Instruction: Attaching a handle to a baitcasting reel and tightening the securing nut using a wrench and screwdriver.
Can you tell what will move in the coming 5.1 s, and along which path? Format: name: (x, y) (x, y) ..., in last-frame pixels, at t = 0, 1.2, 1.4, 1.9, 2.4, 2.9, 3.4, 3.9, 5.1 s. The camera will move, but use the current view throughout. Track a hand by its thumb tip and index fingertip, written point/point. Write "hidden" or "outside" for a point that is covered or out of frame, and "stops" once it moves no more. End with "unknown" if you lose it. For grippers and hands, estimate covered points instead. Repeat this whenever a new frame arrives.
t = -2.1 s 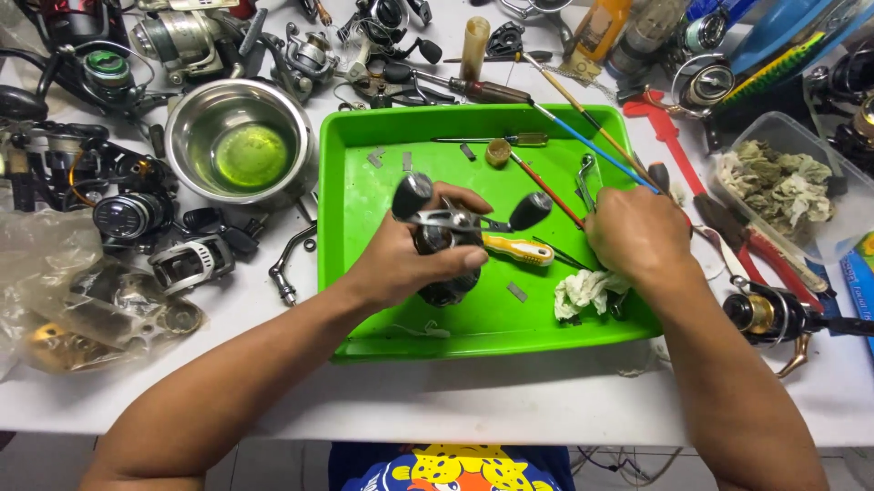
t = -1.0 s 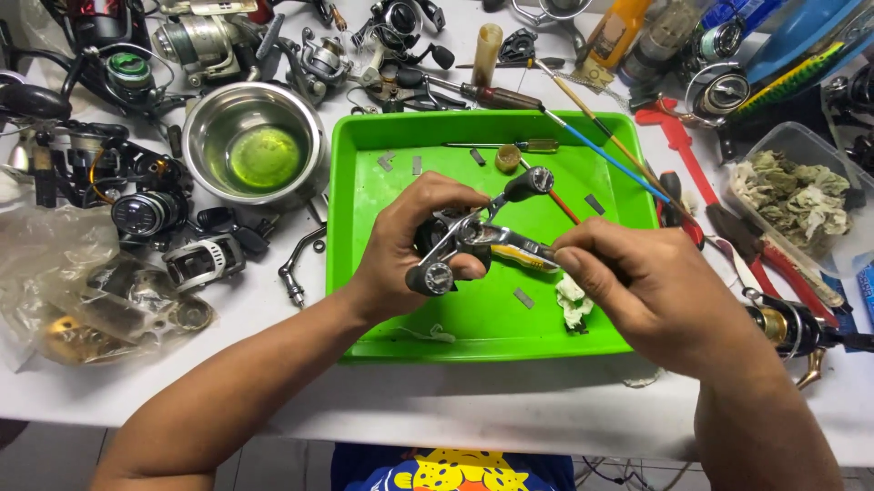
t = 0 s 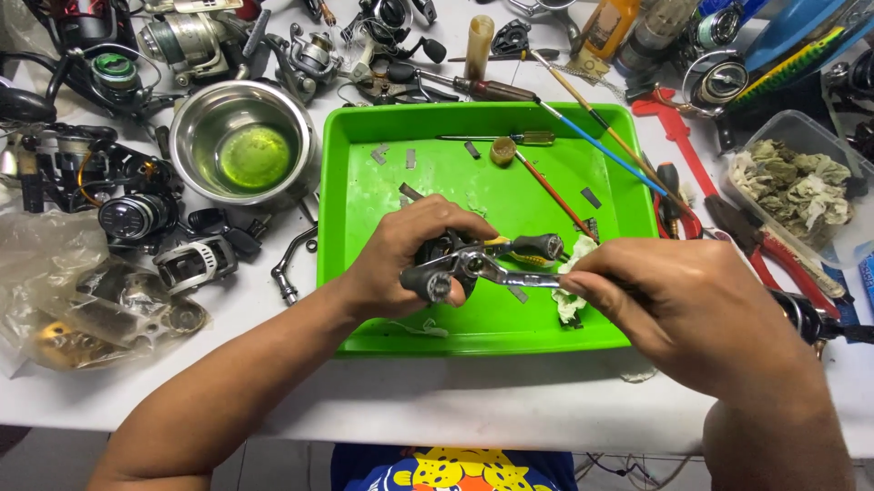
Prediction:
black baitcasting reel with double-knob handle: (451, 263) (422, 308) (418, 314) (422, 314) (418, 320) (420, 323) (417, 323) (416, 326) (423, 329)
chrome ring wrench: (552, 281) (583, 217) (574, 227) (580, 238) (571, 231) (572, 234) (564, 231) stops
left hand: (463, 300)/(489, 238) (409, 271)/(479, 297) (404, 291)/(476, 315) (414, 303)/(471, 315) (419, 295)/(473, 331) (432, 312)/(467, 324) (438, 289)/(466, 335) (439, 298)/(469, 339) (468, 310)/(464, 332)
right hand: (574, 291)/(579, 283) (622, 176)/(597, 204) (603, 198)/(582, 223) (601, 219)/(581, 230) (595, 205)/(566, 224) (585, 218)/(561, 230) (584, 209)/(560, 224) (582, 199)/(553, 218) (572, 208)/(554, 218)

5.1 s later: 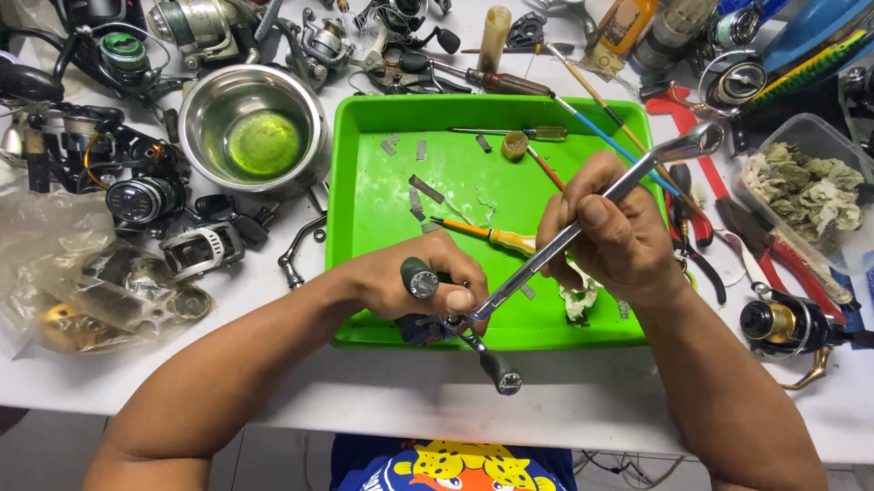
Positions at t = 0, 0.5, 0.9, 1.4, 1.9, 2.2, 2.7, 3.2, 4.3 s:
black baitcasting reel with double-knob handle: (436, 322) (430, 321) (439, 318) (448, 320) (441, 286) (408, 243) (367, 188) (386, 203) (437, 297)
chrome ring wrench: (582, 222) (577, 217) (582, 210) (578, 203) (561, 171) (511, 244) (469, 243) stops
left hand: (483, 304)/(476, 326) (478, 294)/(455, 338) (479, 280)/(482, 322) (494, 289)/(491, 312) (439, 337)/(488, 286) (399, 276)/(448, 218) (373, 209)/(395, 142) (405, 246)/(414, 166) (449, 289)/(477, 284)
right hand: (591, 204)/(572, 214) (597, 192)/(571, 209) (612, 168)/(578, 197) (608, 152)/(570, 183) (555, 207)/(571, 214) (519, 262)/(531, 255) (475, 273)/(480, 256) (440, 265)/(446, 256) (463, 284)/(458, 277)

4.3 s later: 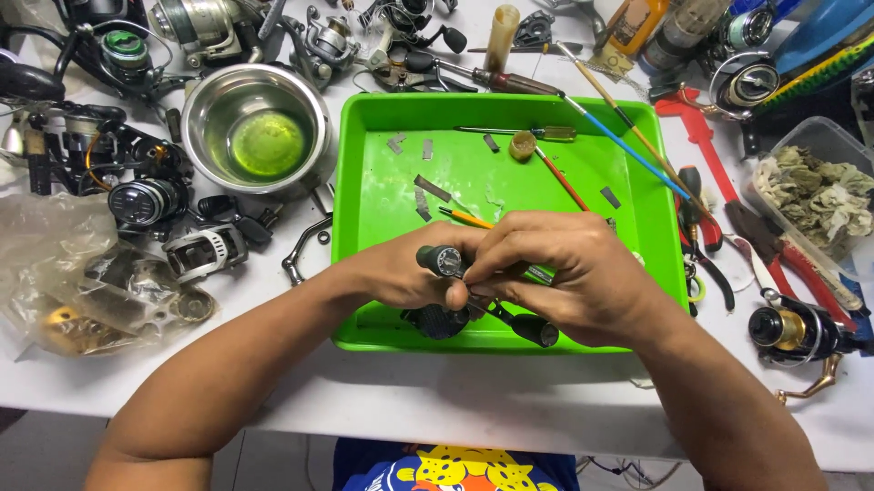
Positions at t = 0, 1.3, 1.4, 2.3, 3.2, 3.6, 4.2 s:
black baitcasting reel with double-knob handle: (444, 304) (453, 283) (451, 283) (450, 286) (449, 291) stops
left hand: (458, 298)/(484, 290) (475, 345)/(477, 278) (478, 343)/(481, 278) (470, 317)/(487, 264) (472, 296)/(488, 266) (462, 301)/(484, 258) (460, 287)/(485, 253)
right hand: (471, 291)/(466, 285) (483, 295)/(498, 304) (482, 295)/(498, 303) (475, 301)/(496, 299) (480, 301)/(488, 306) (481, 308)/(502, 306) (462, 302)/(494, 294)

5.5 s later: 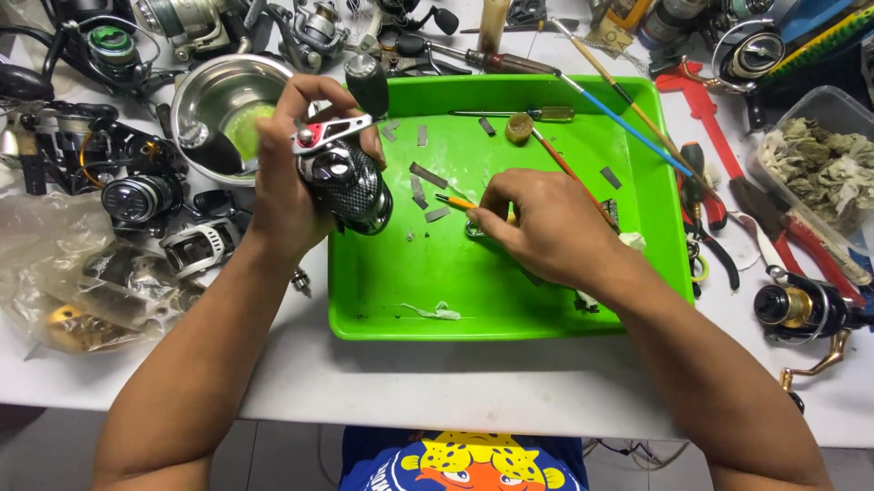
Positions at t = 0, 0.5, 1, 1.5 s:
black baitcasting reel with double-knob handle: (345, 175) (353, 201) (355, 210) (350, 212)
small red nut retainer: (310, 135) (330, 169) (331, 175) (330, 181)
left hand: (266, 128)/(341, 111) (369, 184)/(372, 165) (364, 187)/(371, 181) (366, 196)/(367, 188)
right hand: (473, 216)/(492, 223) (553, 188)/(561, 179) (516, 224)/(516, 208) (497, 217)/(504, 213)

